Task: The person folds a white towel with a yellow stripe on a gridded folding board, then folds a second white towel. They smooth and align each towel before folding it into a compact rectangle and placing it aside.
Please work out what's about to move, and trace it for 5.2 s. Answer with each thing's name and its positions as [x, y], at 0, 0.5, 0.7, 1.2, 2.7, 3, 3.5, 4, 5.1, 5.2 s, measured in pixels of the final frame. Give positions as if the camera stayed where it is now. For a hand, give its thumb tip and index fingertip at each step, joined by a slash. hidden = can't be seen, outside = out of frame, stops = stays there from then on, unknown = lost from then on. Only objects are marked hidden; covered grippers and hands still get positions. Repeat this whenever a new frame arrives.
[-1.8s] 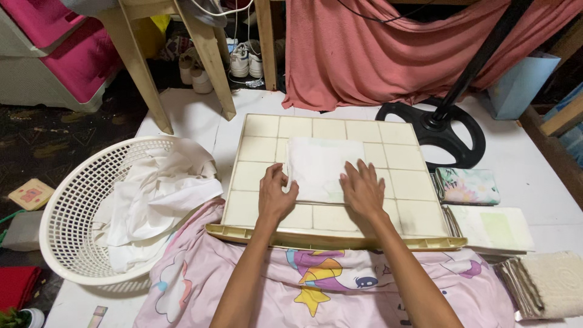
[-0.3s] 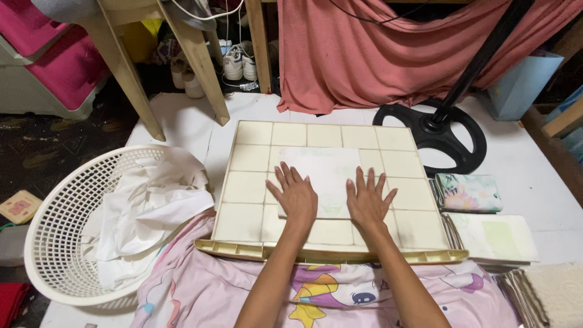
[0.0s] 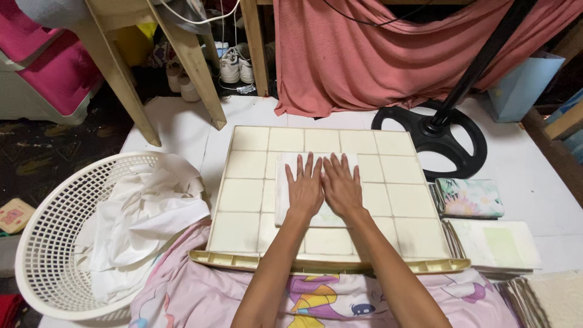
folded white towel with faint green print: [318, 190] [318, 190] [318, 190] [318, 190] [318, 190] [318, 190] [318, 190] [318, 190] [326, 205] [326, 205]
left hand: [320, 177]/[319, 159] [313, 176]/[297, 161] [303, 178]/[288, 164] [297, 201]/[283, 184] [331, 206]/[328, 189] [326, 216]/[325, 193] [326, 193]/[325, 166] [310, 184]/[301, 164] [299, 210]/[282, 193] [299, 210]/[282, 192]
right hand: [323, 176]/[326, 159] [339, 173]/[351, 157] [346, 181]/[358, 164] [353, 192]/[370, 180] [335, 200]/[335, 182] [330, 204]/[332, 186] [328, 183]/[329, 163] [345, 179]/[355, 164] [355, 210]/[380, 195] [353, 213]/[378, 201]

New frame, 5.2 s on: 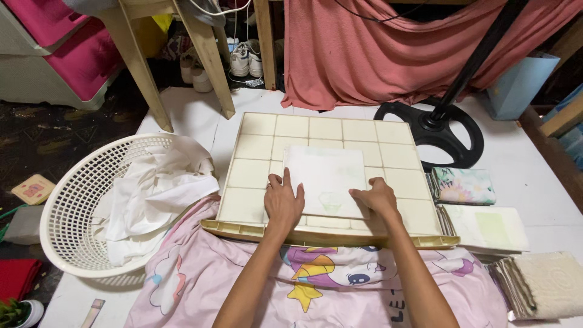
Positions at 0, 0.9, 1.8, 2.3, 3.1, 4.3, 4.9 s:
folded white towel with faint green print: [326, 181] [342, 181] [322, 177] [320, 180] [320, 181] [318, 174] [316, 174]
left hand: [301, 185]/[285, 169] [342, 213]/[320, 176] [304, 181]/[301, 173] [298, 176]/[298, 184] [304, 185]/[301, 175] [316, 186]/[294, 181] [308, 178]/[303, 163]
right hand: [350, 192]/[374, 182] [366, 201]/[368, 166] [324, 200]/[323, 162] [311, 207]/[305, 172] [327, 182]/[330, 166] [314, 161]/[299, 140] [335, 150]/[330, 144]

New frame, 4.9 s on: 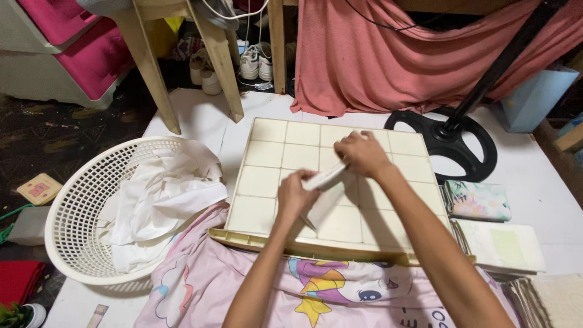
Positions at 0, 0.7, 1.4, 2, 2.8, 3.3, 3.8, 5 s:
folded white towel with faint green print: [328, 188] [342, 200] [334, 201] [334, 201] [347, 200] [350, 203] [346, 204] [350, 195]
left hand: [319, 192]/[314, 176] [331, 219]/[326, 210] [322, 198]/[306, 178] [297, 186]/[283, 181] [322, 184]/[312, 178] [327, 192]/[330, 173] [338, 197]/[332, 179] [312, 205]/[320, 205]
right hand: [348, 163]/[343, 157] [382, 213]/[380, 209] [344, 192]/[347, 176] [348, 195]/[350, 176] [368, 191]/[373, 179] [369, 187]/[373, 177] [355, 195]/[359, 181] [391, 205]/[384, 198]

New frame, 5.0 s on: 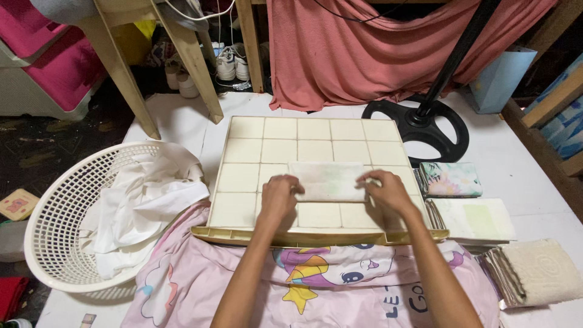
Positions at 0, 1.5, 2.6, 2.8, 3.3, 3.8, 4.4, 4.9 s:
folded white towel with faint green print: [328, 181] [327, 181] [327, 181] [327, 181] [327, 181] [332, 183] [355, 176] [416, 184]
left hand: [292, 194]/[300, 193] [303, 174]/[297, 157] [331, 178]/[330, 161] [319, 176]/[316, 159] [303, 174]/[282, 162] [307, 171]/[288, 169] [317, 159]/[303, 154] [377, 171]/[390, 159]
right hand: [367, 188]/[361, 182] [306, 179]/[310, 162] [339, 172]/[342, 157] [339, 172]/[342, 158] [348, 172]/[368, 163] [350, 178]/[367, 174] [383, 167]/[391, 150] [453, 180]/[437, 162]

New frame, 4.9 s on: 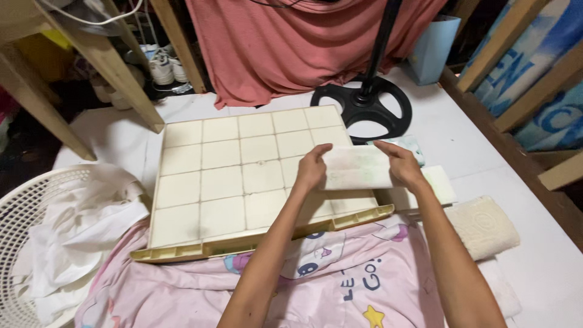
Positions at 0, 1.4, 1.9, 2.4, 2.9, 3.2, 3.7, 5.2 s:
folded white towel with faint green print: [356, 168] [421, 188] [423, 187] [419, 189] stops
left hand: [319, 160]/[330, 146] [386, 193]/[380, 168] [394, 190]/[396, 165] [413, 202]/[408, 179] [408, 198]/[403, 179] [397, 192]/[400, 172] [367, 157]/[365, 142] [150, 192]/[131, 181]
right hand: [391, 158]/[374, 143] [449, 174]/[453, 161] [448, 168]/[453, 159] [412, 191]/[424, 166] [410, 187]/[421, 161] [402, 179]/[404, 163] [372, 151]/[377, 144] [166, 184]/[168, 170]

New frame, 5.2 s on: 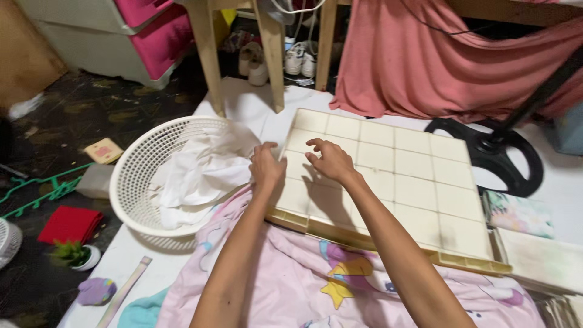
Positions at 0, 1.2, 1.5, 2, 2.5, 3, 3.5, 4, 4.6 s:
plain white towel: [213, 169] [235, 167] [249, 164] [286, 148] [329, 166] [336, 172] [339, 167] [354, 155] [405, 104]
left hand: [284, 158]/[273, 144] [293, 133]/[289, 135] [317, 137]/[305, 125] [321, 155]/[314, 146] [403, 189]/[400, 179] [317, 178]/[302, 163] [359, 166]/[356, 156] [305, 166]/[298, 145] [325, 96]/[316, 70]
right hand: [307, 156]/[309, 145] [294, 154]/[295, 130] [323, 135]/[318, 129] [376, 120]/[372, 115] [434, 137]/[430, 124] [424, 151]/[446, 155] [361, 193]/[365, 173] [474, 164]/[478, 143] [582, 108]/[581, 100]

